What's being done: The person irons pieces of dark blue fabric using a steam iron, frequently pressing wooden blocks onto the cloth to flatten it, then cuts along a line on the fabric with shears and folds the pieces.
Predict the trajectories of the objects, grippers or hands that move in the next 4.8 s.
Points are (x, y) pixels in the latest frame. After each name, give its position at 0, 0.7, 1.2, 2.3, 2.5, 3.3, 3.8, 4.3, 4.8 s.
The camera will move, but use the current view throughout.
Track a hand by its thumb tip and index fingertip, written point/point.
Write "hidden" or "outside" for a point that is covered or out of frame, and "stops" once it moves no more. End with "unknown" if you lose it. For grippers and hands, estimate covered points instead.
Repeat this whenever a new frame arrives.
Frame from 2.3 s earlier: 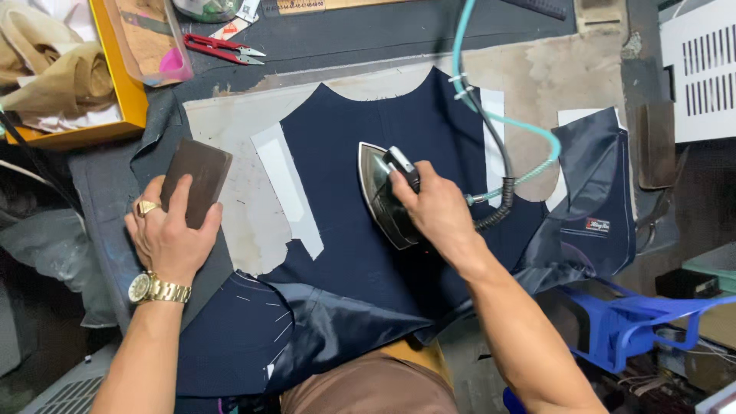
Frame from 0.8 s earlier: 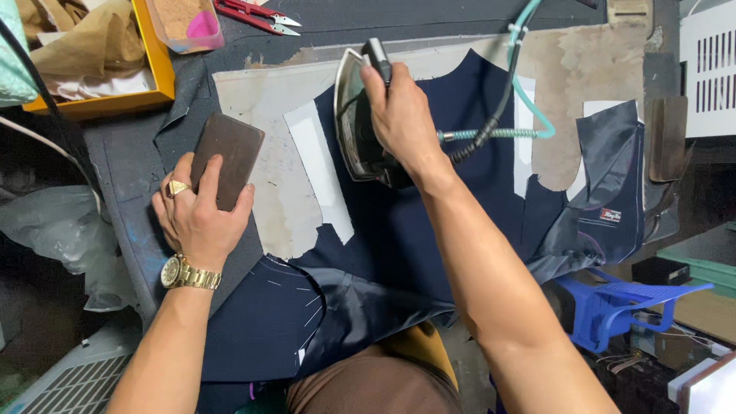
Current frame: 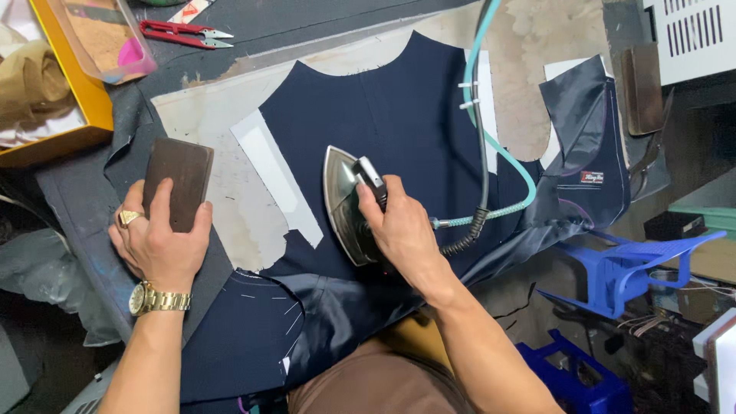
steam iron: (359, 209) (319, 211) (289, 193) (290, 167) (370, 200) (491, 65) (533, 66) (474, 216) (374, 254)
dark wooden block: (177, 184) (175, 184) (174, 184) (176, 187) (177, 179) (292, 128) (440, 236) (228, 170) (206, 186)
left hand: (202, 203)/(172, 184) (203, 204)/(168, 186) (203, 203)/(167, 186) (205, 205)/(169, 186) (214, 197)/(182, 175) (318, 150)/(290, 129) (440, 254)/(435, 236) (254, 195)/(225, 172) (235, 206)/(202, 190)
right hand: (360, 192)/(377, 195) (308, 206)/(337, 207) (276, 195)/(300, 179) (275, 150)/(287, 125) (367, 182)/(372, 160) (483, 29)/(493, 30) (529, 25)/(541, 38) (477, 200)/(473, 191) (365, 261)/(378, 235)

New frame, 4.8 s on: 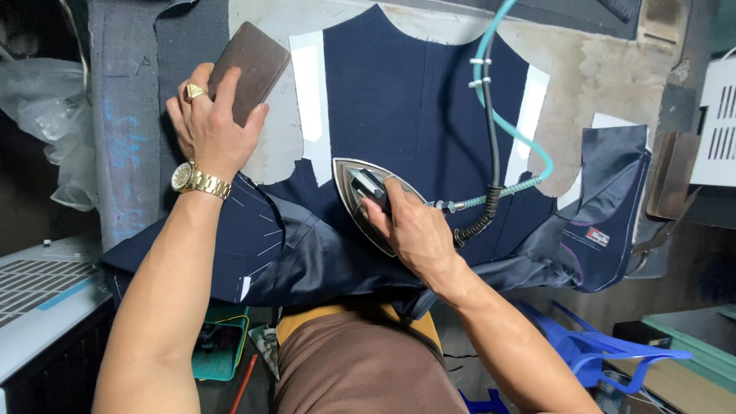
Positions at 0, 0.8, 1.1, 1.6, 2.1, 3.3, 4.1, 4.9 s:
steam iron: (377, 205) (366, 121) (369, 48) (485, 161) (436, 183) (450, 175) (444, 141) (451, 134)
dark wooden block: (245, 72) (268, 142) (400, 189) (304, 14) (322, 42) (406, 226) (409, 235) (419, 218)
left hand: (263, 106)/(239, 73) (289, 168)/(273, 142) (384, 212)/(399, 186) (316, 43)/(305, 4) (324, 79)/(316, 43) (393, 243)/(406, 216) (417, 258)/(439, 249) (400, 236)/(422, 207)
right hand: (366, 207)/(388, 188) (349, 129)/(365, 108) (346, 40)/(374, 21) (494, 154)/(493, 144) (419, 196)/(443, 178) (450, 171)/(462, 154) (457, 104)/(463, 119) (467, 87)/(466, 109)

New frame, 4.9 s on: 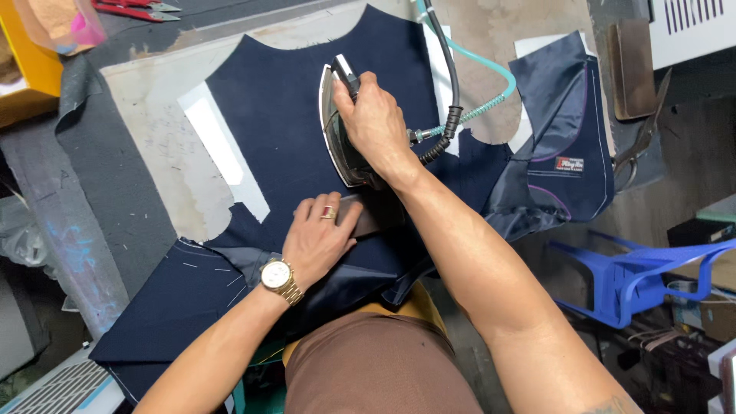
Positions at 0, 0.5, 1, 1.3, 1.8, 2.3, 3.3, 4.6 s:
steam iron: (348, 129) (346, 123) (342, 114) (337, 106) (332, 84) (332, 79) (347, 84) (341, 52)
dark wooden block: (362, 215) (385, 231) (381, 226) (376, 215) (369, 200) (364, 191) (365, 182) (355, 147)
left hand: (353, 239)/(357, 205) (391, 238)/(410, 227) (390, 228)/(406, 219) (387, 219)/(399, 209) (376, 201)/(394, 194) (389, 240)/(378, 209) (401, 213)/(387, 187) (387, 171)/(363, 147)
right hand: (337, 81)/(356, 98) (330, 82)/(354, 91) (326, 67)/(351, 83) (320, 53)/(344, 73) (311, 28)/(341, 53) (308, 21)/(336, 47) (317, 19)/(331, 43) (301, 28)/(333, 14)

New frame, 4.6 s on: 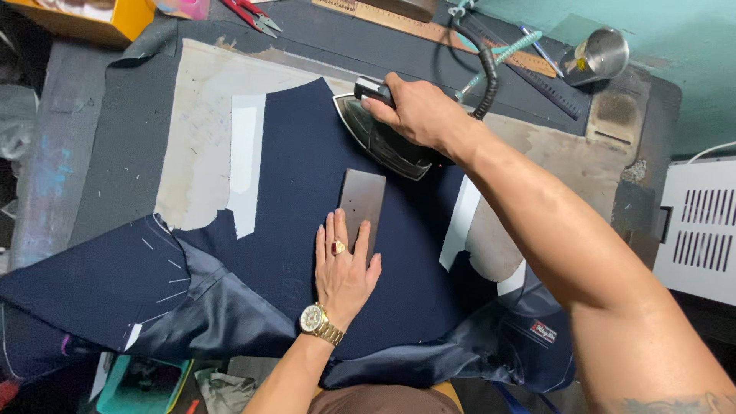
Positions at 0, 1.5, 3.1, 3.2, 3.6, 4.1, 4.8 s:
steam iron: (389, 136) (642, 339) (600, 159) (600, 159) (600, 159) (589, 159) (413, 275)
dark wooden block: (359, 216) (380, 159) stops
dark wooden block: (627, 274) (627, 274) hidden (321, 184) (309, 246) (334, 266) (290, 233)
large tailor's shears: hidden hidden (608, 343) (612, 323) (627, 274) stops
left hand: (376, 253)/(366, 222) (583, 247)/(577, 244) unknown
right hand: (366, 102)/(399, 104) (640, 359)/(641, 345) (616, 327)/(613, 345) (614, 309)/(614, 323) (666, 244)/(667, 246) (588, 150)/(592, 130) (414, 256)/(430, 266)

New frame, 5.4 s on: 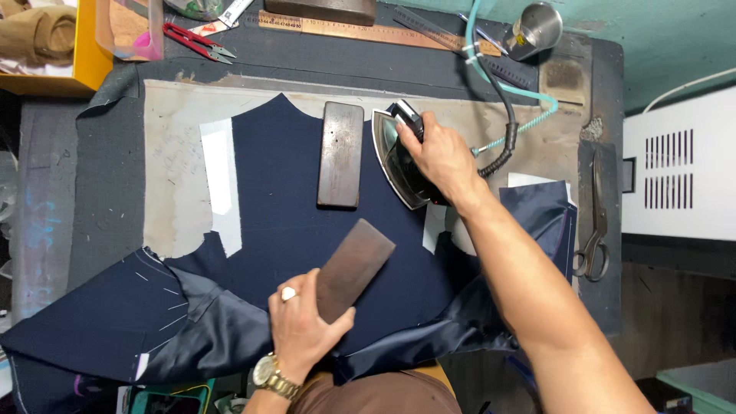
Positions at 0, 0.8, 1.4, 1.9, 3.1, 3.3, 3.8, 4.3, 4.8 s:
steam iron: (405, 155) (462, 122) (514, 123) (524, 127) (313, 274) (285, 253) (258, 170) (200, 160) (224, 219)
dark wooden block: (351, 270) (405, 184) (463, 147) (239, 198) (151, 172) (152, 177) (141, 177) (131, 171) (134, 170)
left hand: (350, 310)/(315, 270) (419, 210)/(393, 188) (465, 185)/(451, 154) (267, 226)/(234, 205) (193, 188)/(180, 157) (178, 208)/(153, 168) (160, 206)/(139, 172) (147, 192)/(126, 163) (147, 192)/(125, 162)
right hand: (400, 128)/(423, 133) (454, 91)/(473, 98) (511, 87)/(520, 93) (516, 93)/(525, 108) (312, 265)/(333, 265) (281, 236)/(309, 252) (258, 136)/(293, 142) (180, 139)/(217, 142) (207, 214)/(241, 201)

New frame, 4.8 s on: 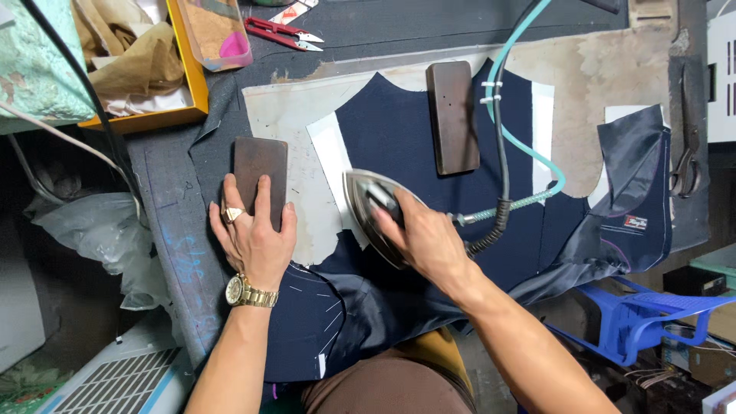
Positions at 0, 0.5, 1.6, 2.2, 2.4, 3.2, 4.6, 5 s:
steam iron: (382, 216) (370, 167) (633, 294) (607, 151) (585, 159) (557, 97) (695, 1) outside
dark wooden block: (453, 117) (453, 117) (453, 117) (467, 170) (481, 233) (399, 236) (532, 18) (532, 18)
dark wooden block: (260, 184) (256, 182) (328, 116) (326, 120) (326, 120) (326, 120) (326, 120) (316, 135)
left hand: (288, 204)/(266, 179) (290, 209)/(270, 181) (387, 137)/(390, 110) (491, 194)/(481, 169) (495, 253)/(486, 232) (433, 253)/(411, 245) (470, 80)/(485, 43) (342, 152)/(310, 121)
right hand: (374, 216)/(389, 194) (354, 146)/(378, 146) (650, 269)/(651, 293) (605, 140)/(598, 130) (581, 148)/(574, 142) (554, 64)/(565, 60) outside (686, 26)/outside

